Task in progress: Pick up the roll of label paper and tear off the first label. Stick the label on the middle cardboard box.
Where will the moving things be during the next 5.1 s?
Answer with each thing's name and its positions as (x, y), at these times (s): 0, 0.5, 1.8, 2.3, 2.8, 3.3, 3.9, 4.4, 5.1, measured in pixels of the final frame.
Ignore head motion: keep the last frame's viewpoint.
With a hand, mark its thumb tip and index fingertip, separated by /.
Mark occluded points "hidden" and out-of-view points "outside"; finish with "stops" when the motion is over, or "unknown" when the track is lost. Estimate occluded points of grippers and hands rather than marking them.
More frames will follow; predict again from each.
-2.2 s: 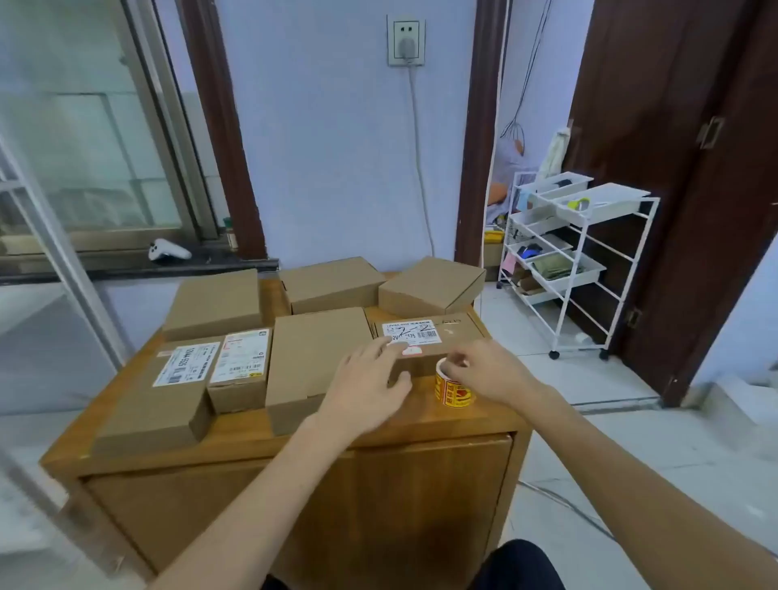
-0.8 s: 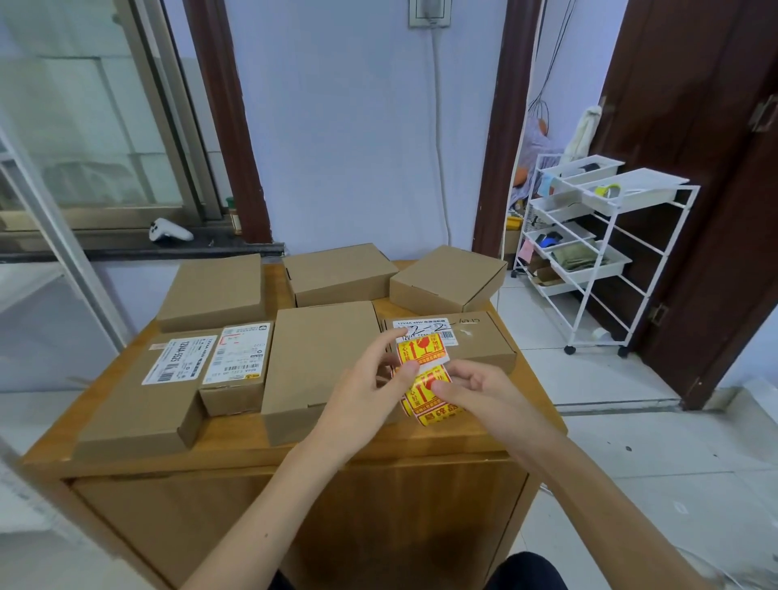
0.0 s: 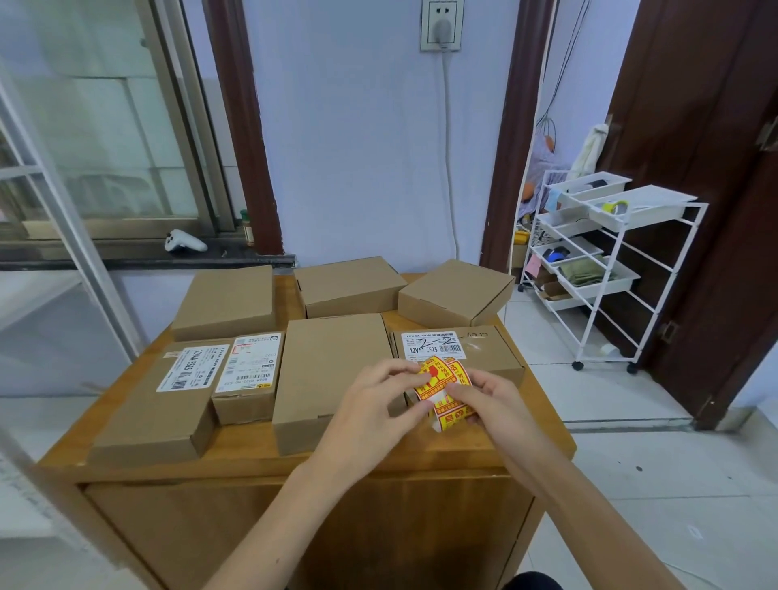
roll of yellow fragile labels: (447, 399) (443, 403) (432, 396) (436, 390) (431, 385) (428, 384) (415, 371) (412, 372) (425, 388)
yellow fragile sticker: (435, 375) (431, 380) (424, 375) (404, 361) (365, 367) (331, 372) (317, 374) stops
yellow fragile sticker: hidden hidden hidden hidden hidden hidden hidden (413, 362) (423, 375)
left hand: (430, 404)/(431, 374) (425, 406)/(427, 381) (409, 393)/(412, 389) (387, 350)/(393, 356) (319, 355)/(321, 352) (333, 383)/(336, 378) (399, 360)/(396, 400) (412, 385)/(409, 371) (416, 394)/(419, 369)
right hand: (445, 379)/(434, 369) (439, 386)/(429, 377) (428, 383)/(421, 370) (435, 381)/(426, 374) (432, 377)/(423, 366) (430, 376)/(422, 366) (422, 391)/(411, 364) (415, 375)/(406, 365) (424, 385)/(416, 373)

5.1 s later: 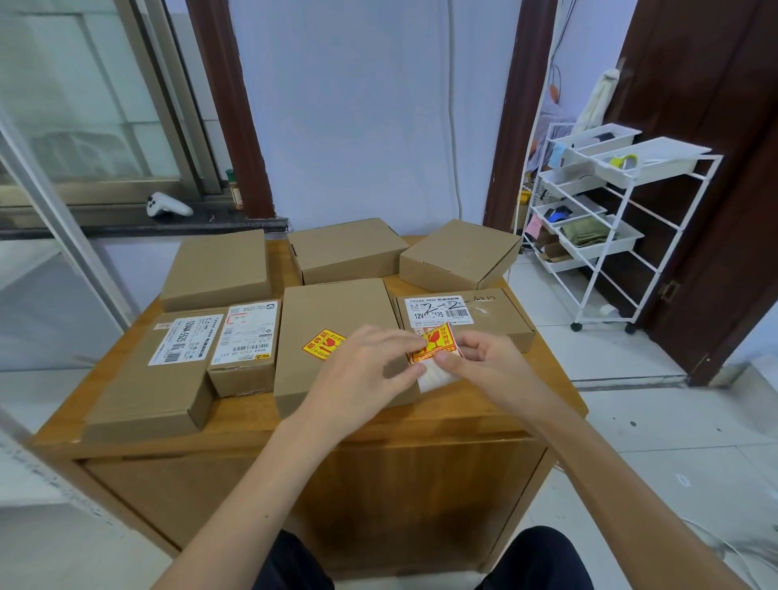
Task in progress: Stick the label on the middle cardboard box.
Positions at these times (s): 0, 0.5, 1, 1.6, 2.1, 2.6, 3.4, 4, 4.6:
roll of yellow fragile labels: (435, 356) (427, 358) (396, 358) (400, 367) (411, 363) (415, 362) (416, 364) (413, 362) (404, 356)
yellow fragile sticker: (433, 343) (425, 342) (387, 344) (391, 355) (401, 352) (400, 352) (406, 351) (400, 350) (355, 323)
left hand: (426, 363)/(428, 337) (407, 357)/(415, 340) (370, 357)/(382, 342) (380, 372)/(386, 351) (391, 373)/(396, 357) (392, 380)/(397, 362) (396, 376)/(389, 374) (386, 365)/(391, 368) (333, 324)/(338, 326)
right hand: (434, 353)/(424, 341) (422, 353)/(413, 345) (391, 354)/(383, 351) (393, 366)/(384, 361) (404, 360)/(396, 356) (411, 355)/(398, 352) (409, 360)/(400, 356) (409, 358)/(396, 351) (405, 355)/(393, 346)

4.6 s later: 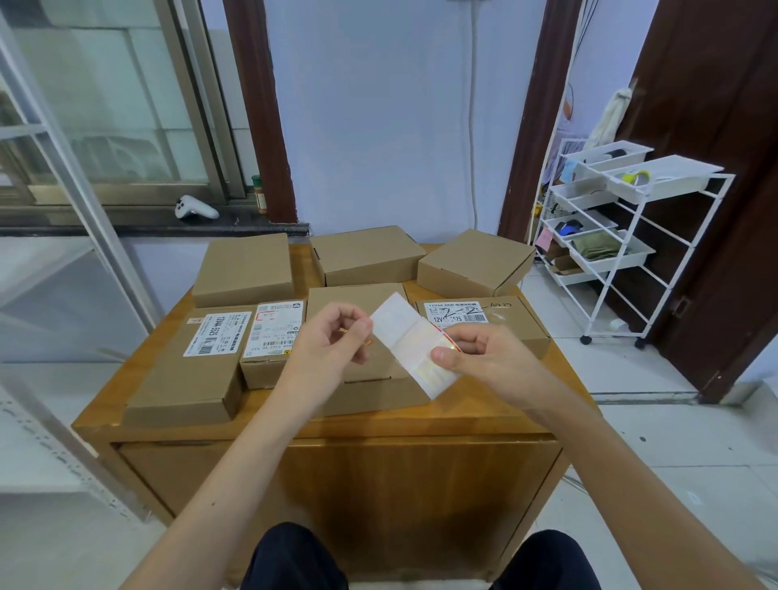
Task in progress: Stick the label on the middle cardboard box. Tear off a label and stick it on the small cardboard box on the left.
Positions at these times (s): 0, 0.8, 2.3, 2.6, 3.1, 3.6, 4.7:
roll of yellow fragile labels: (432, 353) (364, 326) (363, 330) (376, 344) (379, 350) (373, 351) (322, 358)
yellow fragile sticker: (391, 319) (275, 320) (278, 335) stops
yellow fragile sticker: hidden hidden (363, 317) (370, 328) (372, 336) (368, 335) (274, 321)
left hand: (366, 320)/(370, 323) (255, 321)/(260, 323) (376, 358)/(354, 303) (360, 347)/(360, 322) (361, 360)/(363, 338) (354, 351)/(361, 341) (245, 323)/(257, 324)
right hand: (433, 352)/(421, 343) (368, 320)/(359, 314) (373, 325)/(361, 326) (377, 337)/(366, 337) (377, 342)/(368, 339) (372, 344)/(364, 340) (328, 348)/(318, 344)

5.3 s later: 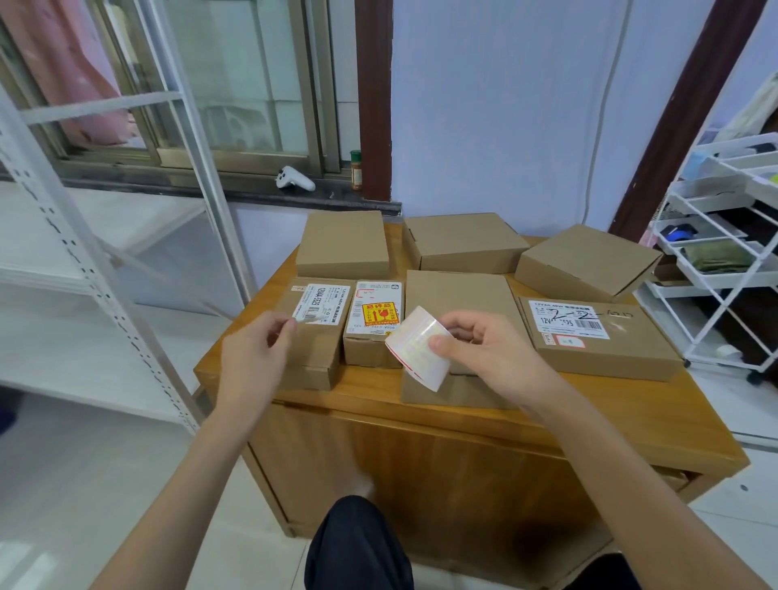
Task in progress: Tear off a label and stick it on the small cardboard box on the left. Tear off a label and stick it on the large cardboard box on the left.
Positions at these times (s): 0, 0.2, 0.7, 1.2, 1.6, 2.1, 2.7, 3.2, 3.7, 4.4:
roll of yellow fragile labels: (421, 346) (420, 346) (436, 341) (476, 333) (530, 348) (561, 356) (594, 365) (636, 373) (665, 366) (667, 367)
yellow fragile sticker: (327, 329) (310, 336) (315, 335) (308, 339) stops
yellow fragile sticker: hidden hidden hidden (504, 313) (592, 336) (631, 343) (688, 357) (746, 349) (681, 305) (649, 331)
left hand: (292, 319)/(297, 319) (295, 344)/(298, 342) (322, 344)/(318, 336) (487, 339)/(471, 304) (522, 354)/(523, 315) (547, 356)/(545, 339) (579, 360)/(582, 354) (611, 343)/(614, 350) (580, 292)/(587, 299) (581, 334)/(568, 336)
right hand: (433, 338)/(421, 333) (433, 337)/(419, 332) (450, 336)/(437, 329) (494, 346)/(476, 326) (545, 341)/(531, 337) (567, 346)/(554, 340) (601, 354)/(581, 347) (645, 358)/(623, 345) (683, 362)/(666, 355) (686, 365)/(669, 357)

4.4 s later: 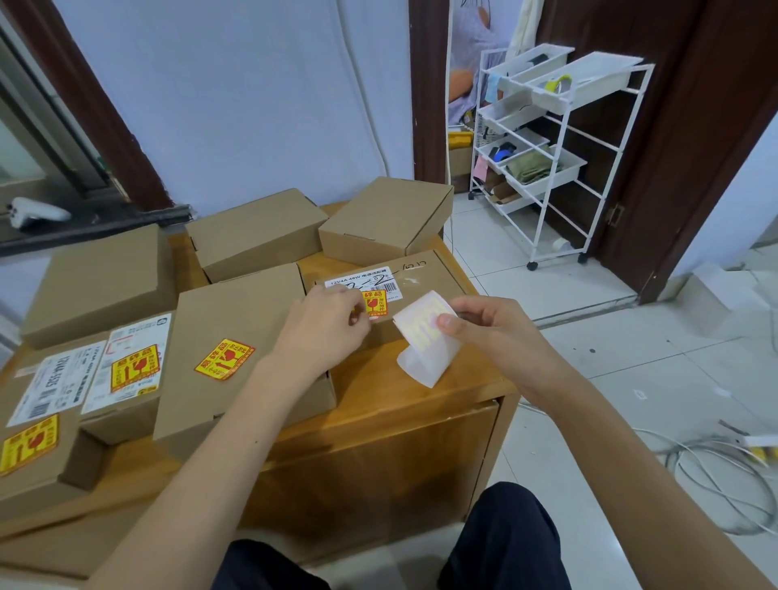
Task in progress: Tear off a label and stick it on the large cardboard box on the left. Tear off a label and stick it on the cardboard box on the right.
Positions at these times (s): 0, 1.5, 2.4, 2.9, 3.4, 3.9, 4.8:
roll of yellow fragile labels: (427, 322) (377, 337) (376, 339) (378, 336) (382, 347) (386, 339) (418, 275)
yellow fragile sticker: hidden (376, 315) (374, 319) (375, 316) (380, 331) (376, 316) (381, 216)
left hand: (367, 307)/(361, 311) (355, 341)/(357, 329) (357, 345)/(353, 340) (359, 341)/(358, 337) (361, 358)/(363, 352) (347, 314)/(355, 324) (365, 214)/(370, 220)
right hand: (440, 315)/(426, 311) (380, 327)/(364, 316) (379, 331)/(363, 325) (382, 329)/(368, 320) (385, 345)/(373, 334) (391, 327)/(375, 324) (428, 273)/(415, 264)

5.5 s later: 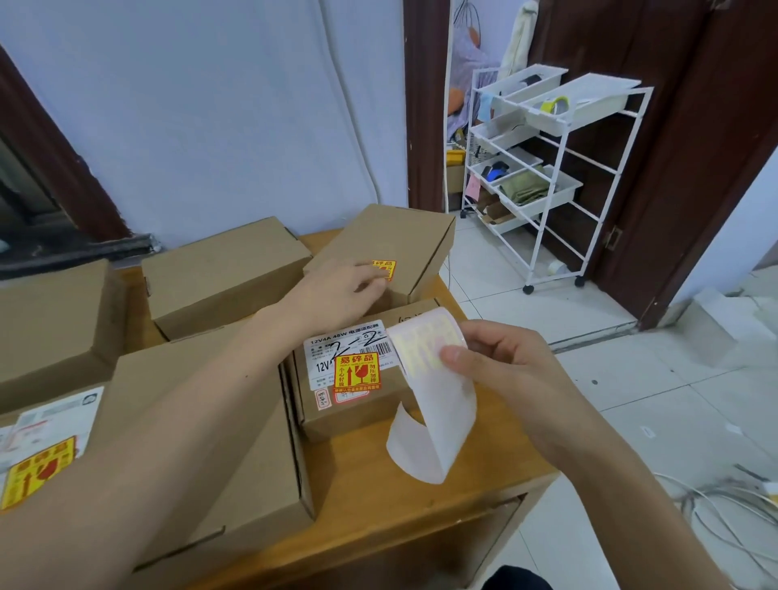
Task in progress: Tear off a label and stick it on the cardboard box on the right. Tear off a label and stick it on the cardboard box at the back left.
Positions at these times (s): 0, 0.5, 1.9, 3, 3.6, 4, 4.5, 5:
roll of yellow fragile labels: (428, 344) (383, 381) (236, 477) outside (55, 379) (68, 368) (137, 380) (197, 402)
yellow fragile sticker: hidden (362, 383) (128, 533) outside (28, 344) outside outside outside
left hand: (384, 277)/(387, 283) (395, 420)/(387, 345) (175, 453)/(193, 470) outside (25, 354)/(29, 352) (8, 322)/(81, 327) (159, 426)/(143, 327) (171, 419)/(183, 385)
right hand: (444, 349)/(426, 335) (391, 395)/(375, 371) (237, 475)/(224, 458) (14, 412)/(1, 417) (69, 380)/(56, 385) (90, 374)/(69, 374) (153, 388)/(117, 390) (206, 410)/(176, 409)

